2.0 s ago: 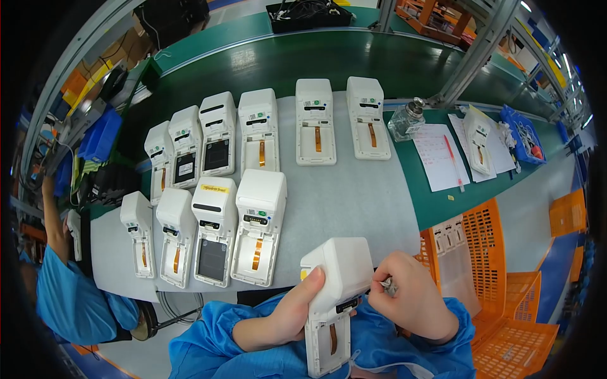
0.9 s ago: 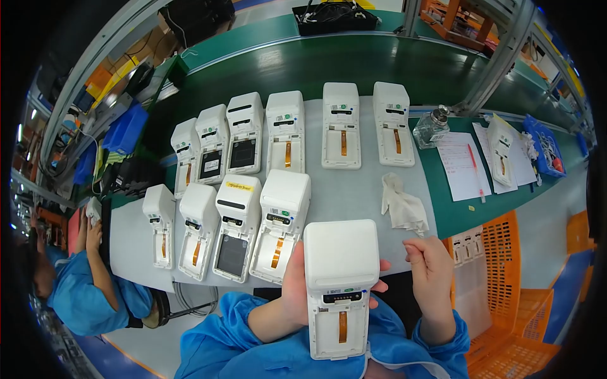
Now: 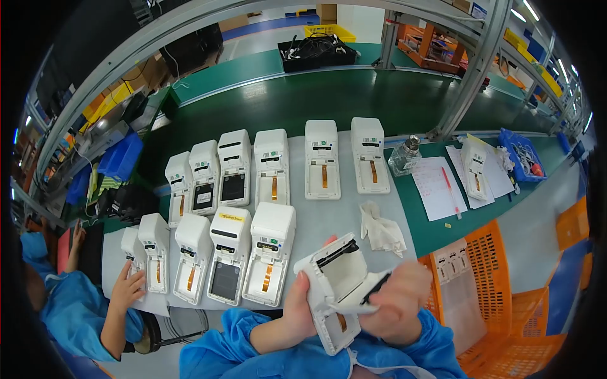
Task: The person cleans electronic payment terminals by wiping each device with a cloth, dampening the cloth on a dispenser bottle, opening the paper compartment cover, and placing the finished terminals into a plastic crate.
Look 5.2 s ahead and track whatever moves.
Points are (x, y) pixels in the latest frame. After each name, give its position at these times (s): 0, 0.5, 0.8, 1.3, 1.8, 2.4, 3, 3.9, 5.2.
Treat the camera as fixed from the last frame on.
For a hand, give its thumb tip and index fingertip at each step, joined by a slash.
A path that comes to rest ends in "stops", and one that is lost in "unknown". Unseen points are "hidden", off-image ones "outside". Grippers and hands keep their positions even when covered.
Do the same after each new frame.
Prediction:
white payment terminal: (336, 289) (329, 301) (334, 301) (344, 282) (384, 292) (401, 286) (470, 289) hidden hidden
white payment terminal: (133, 258) (133, 258) (133, 258) (133, 258) (133, 258) (133, 258) (133, 258) (133, 258) (193, 307)
left hand: (290, 264)/(335, 247) (278, 265)/(352, 252) (295, 271)/(349, 254) (329, 294)/(322, 246) (357, 322)/(352, 266) (383, 314)/(382, 263) (358, 287)/(354, 247) (355, 274)/(346, 241) (199, 308)/(180, 283)
right hand: (379, 312)/(371, 297) (330, 352)/(318, 360) (351, 326)/(347, 301) (343, 303)/(370, 241) (409, 261)/(372, 260) (424, 261)/(388, 262) (463, 296)/(482, 282) (436, 294)/(441, 288) (384, 312)/(383, 299)

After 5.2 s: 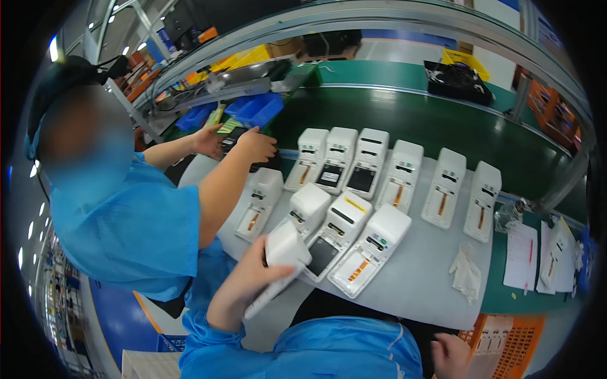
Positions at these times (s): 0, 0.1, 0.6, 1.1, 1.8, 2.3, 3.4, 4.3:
white cleaning cloth: (465, 272) (465, 272) (465, 272) (462, 258) (523, 213) (520, 217) stops
white payment terminal: (281, 265) (320, 285) (420, 313) (411, 304) (414, 300) (413, 301) (414, 303) hidden
left hand: (292, 268)/(280, 240) (331, 291)/(327, 258) (426, 323)/(424, 292) (420, 309)/(414, 283) (425, 303)/(412, 281) stops
right hand: (434, 344)/(439, 333) (407, 350)/(427, 315) (409, 335)/(438, 298) (463, 267)/(469, 255) (529, 204)/(521, 198) (529, 206)/(521, 197) (531, 207)/(528, 199) (519, 210)/(523, 205)

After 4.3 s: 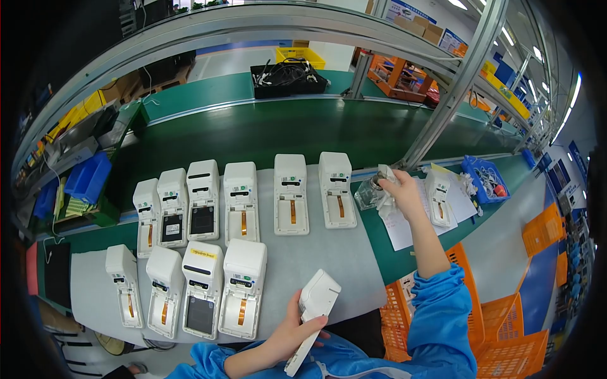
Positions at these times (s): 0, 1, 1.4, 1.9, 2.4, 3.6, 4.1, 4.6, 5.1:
white cleaning cloth: (387, 188) (385, 186) (381, 183) (399, 197) (327, 300) (327, 303) (345, 280) (335, 294) (360, 284)
right hand: (380, 184)/(383, 176) (381, 183)/(386, 172) (387, 180)/(382, 175) (407, 183)/(400, 173) (344, 310)/(327, 292) (341, 307)/(326, 287) (356, 291)/(342, 275) (343, 309)/(326, 293) (363, 285)/(352, 276)

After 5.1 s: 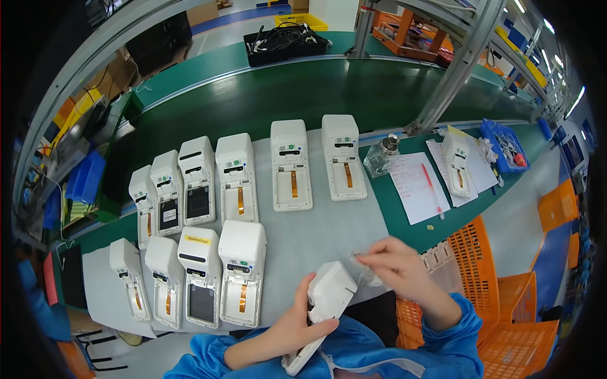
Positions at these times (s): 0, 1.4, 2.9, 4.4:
white cleaning cloth: (368, 269) (353, 282) (405, 171) (398, 150)
right hand: (371, 271)/(359, 260) (349, 296)/(345, 284) (396, 150)/(396, 137) (404, 134)/(402, 124)

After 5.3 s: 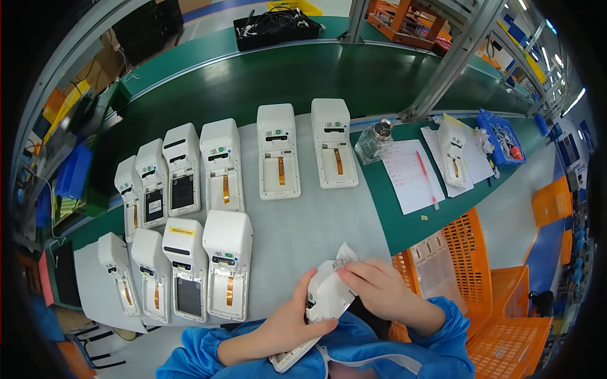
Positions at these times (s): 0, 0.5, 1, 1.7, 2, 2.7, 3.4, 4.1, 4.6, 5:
white cleaning cloth: (343, 260) (345, 261) (391, 257) (364, 252) (337, 273) (369, 259) (364, 284) (350, 282) (361, 274) (372, 272)
right hand: (350, 299)/(339, 280) (344, 302)/(332, 286) (397, 257)/(394, 243) (358, 262)/(358, 256) (344, 279)/(343, 274) (363, 263)/(360, 247) (356, 282)/(354, 274) (352, 291)/(351, 283) (351, 302)/(339, 286) (365, 301)/(354, 287)

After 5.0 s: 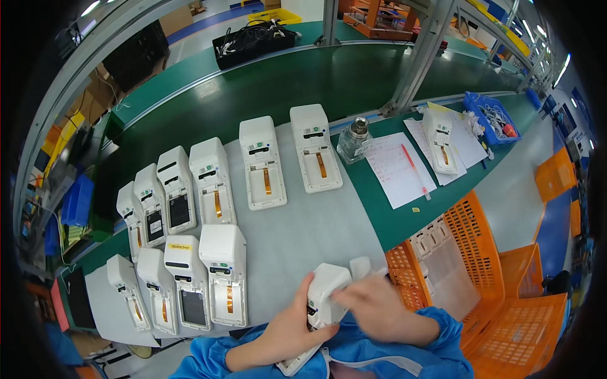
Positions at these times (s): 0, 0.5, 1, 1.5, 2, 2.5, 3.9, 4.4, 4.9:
white cleaning cloth: (358, 269) (364, 280) (348, 259) (330, 275) (355, 314) (346, 268) (347, 264) (337, 268) (334, 266)
white payment terminal: (319, 316) (316, 307) (315, 313) (302, 324) (302, 326) (302, 311) stops
left hand: (336, 327)/(304, 278) (338, 325)/(284, 269) (289, 286)/(313, 281) (275, 286)/(326, 290) (266, 294)/(320, 291) (272, 289)/(309, 284) (276, 288)/(308, 284) stops
right hand: (355, 299)/(341, 285) (372, 264)/(365, 256) (353, 254)/(346, 248) (339, 288)/(336, 281) (358, 321)/(346, 317) (333, 303)/(326, 286) (338, 301)/(327, 286) (317, 305)/(306, 289) (336, 287)/(328, 278)

